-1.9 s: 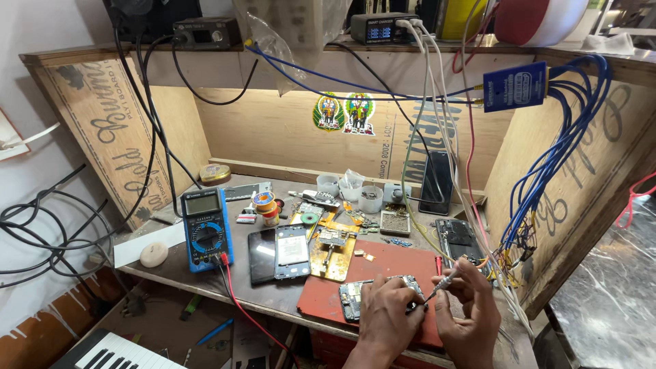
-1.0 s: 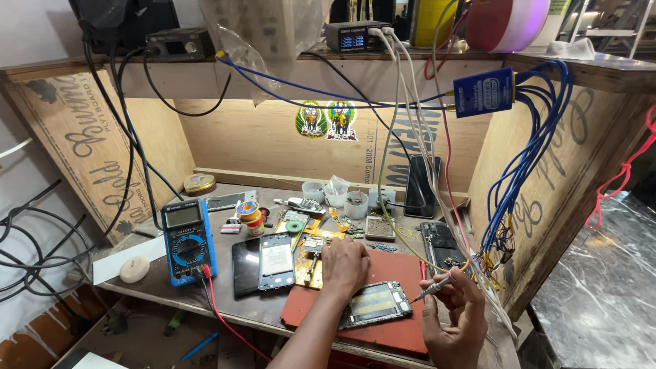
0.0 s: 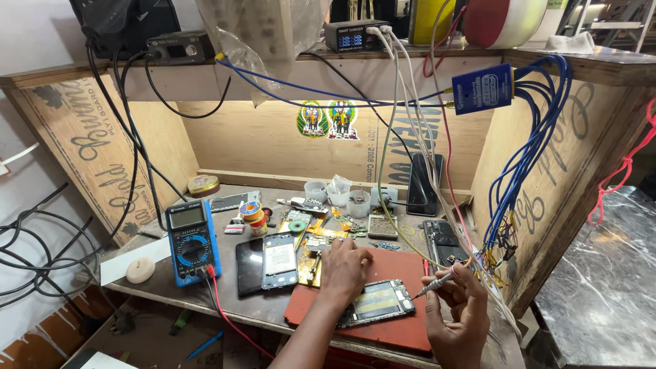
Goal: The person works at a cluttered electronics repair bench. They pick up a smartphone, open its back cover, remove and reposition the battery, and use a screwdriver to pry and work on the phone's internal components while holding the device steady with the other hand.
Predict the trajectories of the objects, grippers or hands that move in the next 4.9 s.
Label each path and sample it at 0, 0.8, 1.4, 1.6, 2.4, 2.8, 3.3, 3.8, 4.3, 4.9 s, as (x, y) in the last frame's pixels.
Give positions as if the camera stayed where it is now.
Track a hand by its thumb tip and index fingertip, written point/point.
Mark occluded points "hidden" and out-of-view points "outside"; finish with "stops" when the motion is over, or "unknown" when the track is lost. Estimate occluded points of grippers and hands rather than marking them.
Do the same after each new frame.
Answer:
silver precision screwdriver: (436, 284) (436, 281) (429, 278) (430, 277) (432, 278) (430, 278) (421, 277) (423, 277) (426, 274) (422, 277)
opened smartphone chassis with yellow strips: (373, 304) (379, 304) (386, 311) (389, 312) (391, 312) (391, 312) (387, 312) stops
left hand: (365, 263)/(370, 260) (374, 325)/(365, 276) (379, 334)/(372, 278) stops
right hand: (431, 294)/(459, 266) (432, 289)/(457, 262) (426, 289)/(443, 259) (425, 289)/(443, 258) (428, 291)/(444, 260) (422, 289)/(439, 256) (417, 289)/(427, 255) (417, 287)/(431, 255) (419, 288)/(435, 253) (415, 293)/(432, 257)

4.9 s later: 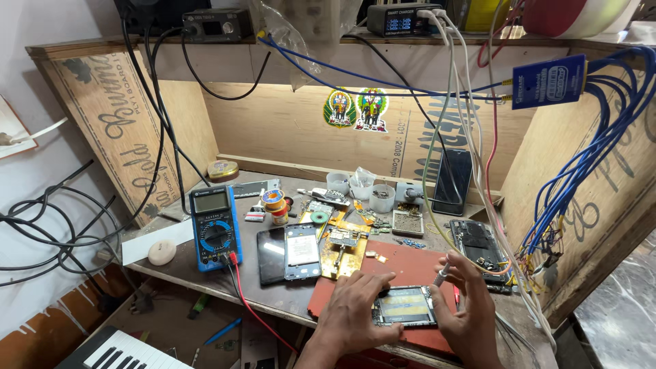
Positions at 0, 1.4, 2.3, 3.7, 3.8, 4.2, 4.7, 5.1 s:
left hand: (398, 330)/(392, 274) (398, 330)/(391, 274) (397, 330)/(391, 273) (420, 298)/(421, 293) (419, 297)/(418, 295) (414, 293)/(414, 288) (405, 286)/(401, 276) (387, 243)/(379, 246)
right hand: (434, 291)/(454, 255) (436, 288)/(460, 252) (440, 288)/(460, 251) (441, 287)/(467, 257) (442, 287)/(471, 259) (440, 287)/(470, 259) (441, 287)/(471, 259) (440, 291)/(467, 263)

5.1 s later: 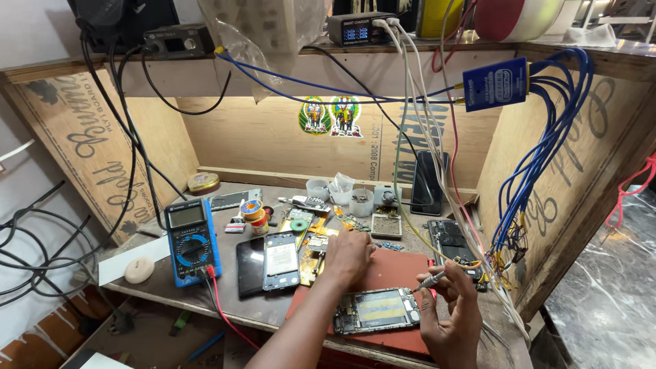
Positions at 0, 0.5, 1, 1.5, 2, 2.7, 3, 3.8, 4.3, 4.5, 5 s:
silver precision screwdriver: (430, 281) (430, 280) (418, 273) (427, 277) (429, 275) (434, 275) (427, 270) (428, 274) (428, 274) stops
opened smartphone chassis with yellow strips: (377, 311) (377, 311) (377, 311) (384, 314) (387, 312) (390, 314) (389, 312) stops
left hand: (374, 247)/(366, 250) (372, 246)/(367, 250) (349, 283)/(341, 280) (378, 334)/(355, 292) (382, 334)/(358, 299) (383, 335)/(360, 299) (384, 333)/(360, 297) (382, 333)/(360, 297) stops
right hand: (425, 292)/(449, 262) (425, 291)/(450, 261) (412, 284)/(427, 254) (423, 287)/(439, 255) (425, 286)/(439, 254) (429, 285)/(444, 249) (421, 283)/(432, 247) (424, 285)/(438, 247) (421, 287)/(436, 248) (421, 287)/(436, 246) (414, 286)/(431, 248)

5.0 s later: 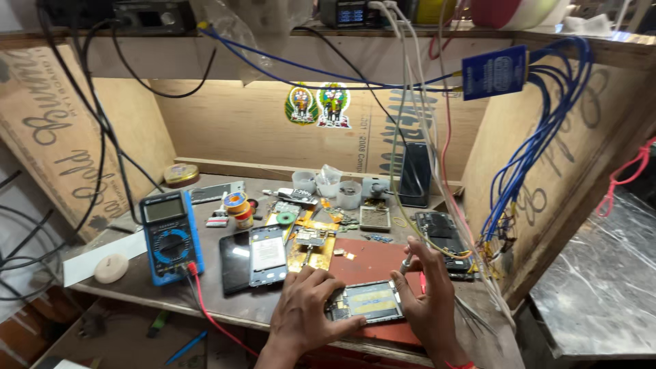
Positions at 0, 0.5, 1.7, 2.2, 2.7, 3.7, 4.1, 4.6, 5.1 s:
silver precision screwdriver: (406, 263) (407, 263) (413, 256) stops
left hand: (362, 323)/(340, 292) (361, 324)/(339, 293) (375, 296)/(371, 284) (387, 287)/(390, 283) (387, 284)/(387, 283) stops
right hand: (397, 277)/(414, 240) (398, 276)/(414, 236) (403, 270)/(422, 232) (407, 270)/(424, 234) (413, 266)/(435, 235) (406, 270)/(426, 234) stops

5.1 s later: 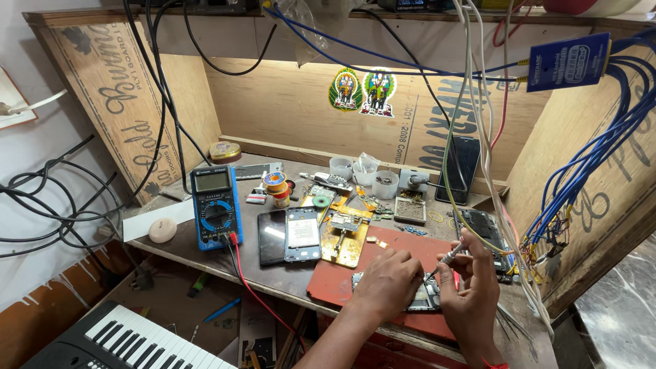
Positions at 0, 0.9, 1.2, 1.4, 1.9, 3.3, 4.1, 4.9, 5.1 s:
left hand: (421, 278)/(415, 275) (424, 284)/(423, 277) (420, 276)/(416, 273) (396, 245)/(397, 247) (384, 235)/(386, 239) (383, 268)/(373, 274) stops
right hand: (439, 267)/(462, 232) (449, 266)/(478, 231) (453, 267)/(486, 233) (452, 268)/(484, 235) (446, 271)/(476, 235) (449, 261)/(473, 230) (445, 261)/(468, 238) stops

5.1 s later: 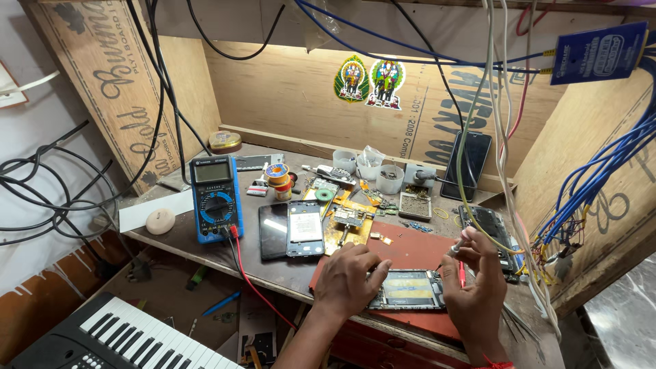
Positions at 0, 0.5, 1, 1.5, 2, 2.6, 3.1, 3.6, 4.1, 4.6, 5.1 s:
left hand: (387, 263)/(376, 269) (386, 263)/(376, 269) (386, 263)/(375, 268) (387, 262)/(375, 269) (387, 262)/(376, 268) (386, 263)/(375, 269) (386, 262)/(375, 269) (390, 261)/(384, 266) (429, 272)/(423, 265) (394, 242)/(389, 246) (420, 267)/(424, 258)
right hand: (446, 259)/(471, 232) (447, 256)/(475, 228) (453, 256)/(475, 229) (448, 259)/(471, 229) (446, 259)/(470, 228) (449, 261)/(472, 230) (447, 259)/(476, 230) (451, 258)/(481, 230) (448, 261)/(484, 233) (448, 260)/(489, 236) (447, 260)/(489, 236)

